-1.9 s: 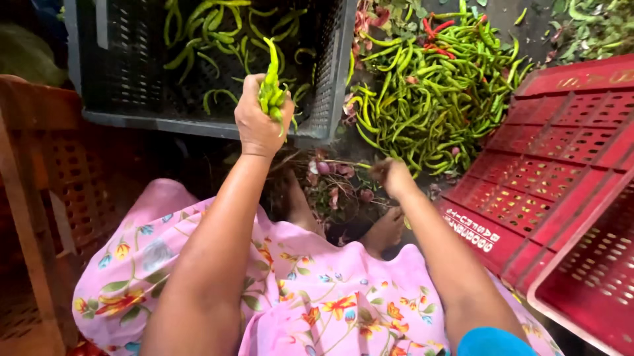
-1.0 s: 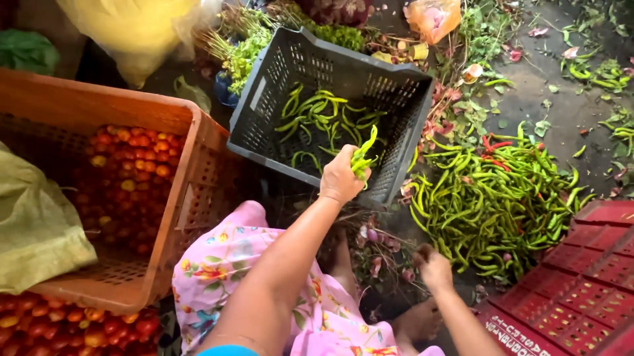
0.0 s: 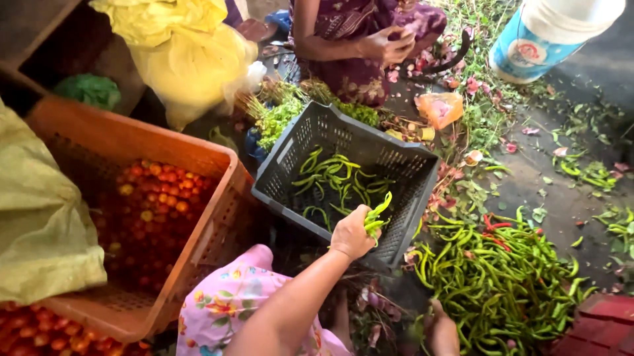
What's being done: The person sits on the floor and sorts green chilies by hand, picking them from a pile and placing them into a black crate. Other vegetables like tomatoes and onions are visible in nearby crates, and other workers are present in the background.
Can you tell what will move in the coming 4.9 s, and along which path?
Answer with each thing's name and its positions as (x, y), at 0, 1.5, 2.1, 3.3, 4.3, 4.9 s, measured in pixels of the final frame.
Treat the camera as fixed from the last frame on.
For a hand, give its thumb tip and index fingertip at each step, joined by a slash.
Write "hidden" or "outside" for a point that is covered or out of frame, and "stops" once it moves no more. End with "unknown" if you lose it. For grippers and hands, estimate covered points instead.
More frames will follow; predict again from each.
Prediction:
large bunch of green chilies: (375, 218) (362, 219) (368, 215) (365, 219) (351, 209) (359, 203)
left hand: (378, 228)/(370, 213) (366, 231)/(359, 215) (373, 224)/(367, 211) (353, 221)/(354, 209) (354, 217)/(346, 205) (367, 207)/(361, 193)
right hand: (427, 313)/(431, 298) (422, 317)/(423, 315) (451, 328)/(455, 327) (490, 306)/(482, 302) (438, 304)/(444, 300) (439, 337)/(435, 331)

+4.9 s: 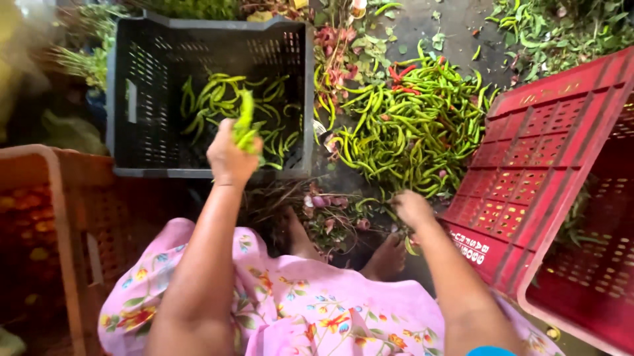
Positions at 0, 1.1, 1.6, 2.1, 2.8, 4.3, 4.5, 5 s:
large bunch of green chilies: (245, 129) (459, 219) (258, 156) (261, 154) (265, 153) (263, 156) stops
left hand: (257, 129)/(240, 116) (402, 249)/(421, 204) (271, 160)/(258, 158) (276, 160)/(262, 157) (279, 159)/(264, 159) (276, 160)/(261, 158) stops
right hand: (395, 206)/(391, 201) (394, 206)/(395, 203) (399, 201)/(399, 200) (415, 198)/(417, 195) (407, 221)/(414, 223) (396, 201)/(395, 196) (393, 198)/(391, 195) (386, 222)/(378, 218)

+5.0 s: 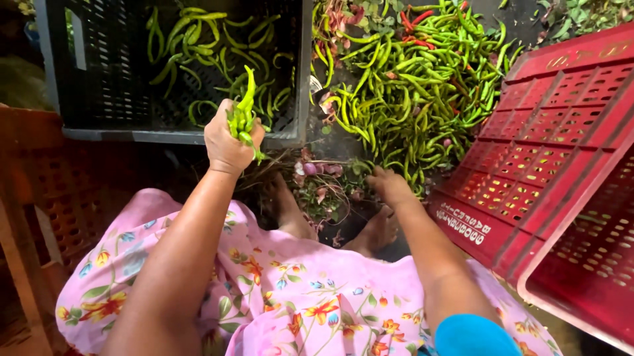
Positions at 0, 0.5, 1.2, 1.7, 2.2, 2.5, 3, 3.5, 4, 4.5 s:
large bunch of green chilies: (243, 115) (245, 112) (266, 94) (265, 97) (265, 97) (265, 97) (266, 98) (270, 95) (275, 91) (256, 104)
small handful of green chilies: hidden hidden hidden hidden hidden hidden (402, 173) (410, 171) (407, 164) (239, 25)
left hand: (259, 120)/(242, 116) (259, 118)/(244, 114) (278, 105)/(263, 99) (278, 105)/(263, 100) (277, 105)/(263, 99) (278, 105)/(262, 96) (277, 105)/(263, 99) (283, 105)/(266, 93) (287, 99)/(262, 71) (271, 114)/(257, 110)
right hand: (378, 187)/(369, 182) (385, 165)/(386, 162) (396, 148)/(391, 148) (372, 166)/(376, 166) (380, 171)/(378, 167) (379, 166)/(378, 163) (399, 152)/(397, 151) (408, 144)/(404, 148) (401, 141)/(400, 136) (320, 49)/(321, 51)

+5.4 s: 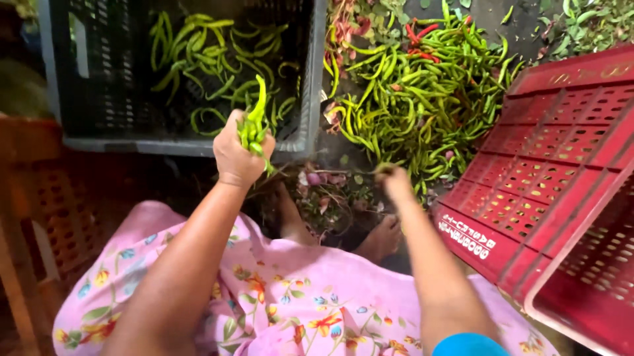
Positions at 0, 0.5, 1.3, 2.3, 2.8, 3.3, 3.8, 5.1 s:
large bunch of green chilies: (255, 124) (258, 124) (260, 121) (259, 126) (261, 125) (263, 126) (265, 124) (267, 129)
right hand: (377, 176)/(373, 172) (356, 195)/(355, 185) (408, 195)/(407, 193) (360, 198)/(358, 191) (389, 175)/(389, 173) (374, 180)/(366, 176) (355, 197)/(352, 197) (377, 153)/(386, 155)

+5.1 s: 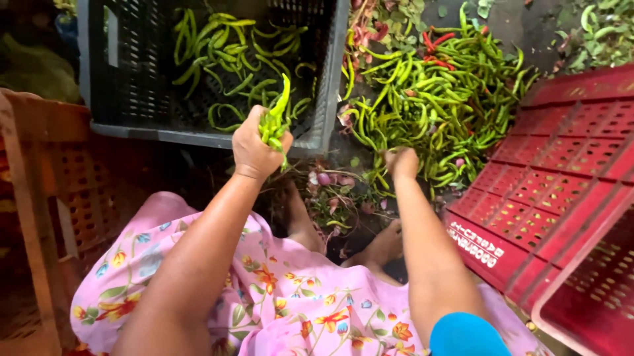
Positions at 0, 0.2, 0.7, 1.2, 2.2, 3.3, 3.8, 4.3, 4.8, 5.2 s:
large bunch of green chilies: (274, 122) (275, 118) (342, 131) (370, 205) (295, 184) (298, 168) (338, 198) (342, 209) (336, 204) (343, 208)
small handful of green chilies: hidden hidden (437, 183) (410, 237) hidden hidden hidden hidden hidden hidden
small handful of green chilies: hidden hidden hidden hidden (454, 171) (420, 181) (395, 232) (389, 219) (386, 222) (382, 223)
left hand: (286, 129)/(271, 119) (286, 125)/(271, 114) (360, 156)/(359, 144) (387, 224)/(389, 221) (306, 200)/(321, 185) (321, 187)/(326, 168) (359, 223)/(369, 203) (361, 230)/(364, 217) (351, 225)/(357, 212) (349, 233)/(357, 219)
right hand: (383, 152)/(392, 154) (375, 154)/(386, 157) (426, 185)/(418, 184) (383, 225)/(380, 224) (437, 179)/(440, 175) (416, 170)/(414, 164) (405, 205)/(387, 202) (386, 199)/(384, 196) (379, 202)/(379, 201) (373, 203)/(373, 201)

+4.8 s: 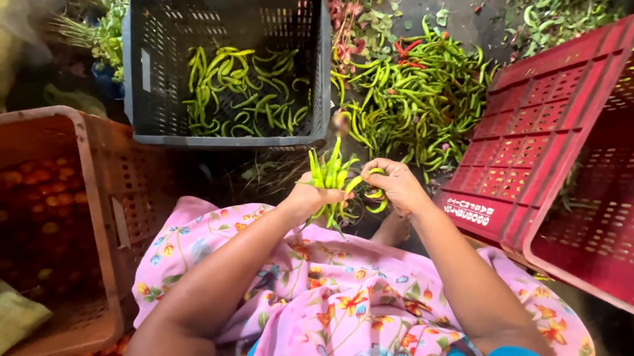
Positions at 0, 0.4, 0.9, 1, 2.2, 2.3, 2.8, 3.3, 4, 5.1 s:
large bunch of green chilies: (330, 180) (336, 182) (326, 176) (324, 176) (306, 165) (306, 162) (305, 165) (295, 162) (278, 142) (272, 136)
small handful of green chilies: (374, 192) (372, 195) (361, 191) (361, 189) hidden hidden hidden hidden hidden hidden
small handful of green chilies: hidden hidden hidden hidden hidden hidden (389, 172) (391, 175) (394, 146) hidden
left hand: (345, 195)/(348, 185) (344, 202)/(350, 190) (337, 195)/(340, 187) (336, 194)/(337, 187) (326, 177)/(324, 169) (324, 177)/(324, 166) (322, 179)/(323, 164) (316, 174)/(316, 168) (301, 152)/(297, 144) (293, 146)/(289, 136)
right hand: (366, 176)/(366, 175) (362, 179)/(362, 178) (351, 176)/(350, 174) (349, 174)/(348, 172) (366, 190)/(368, 178) (363, 179)/(368, 169) (389, 157)/(389, 154) (387, 177)/(388, 170) (397, 123)/(400, 121) (387, 166)/(390, 164)

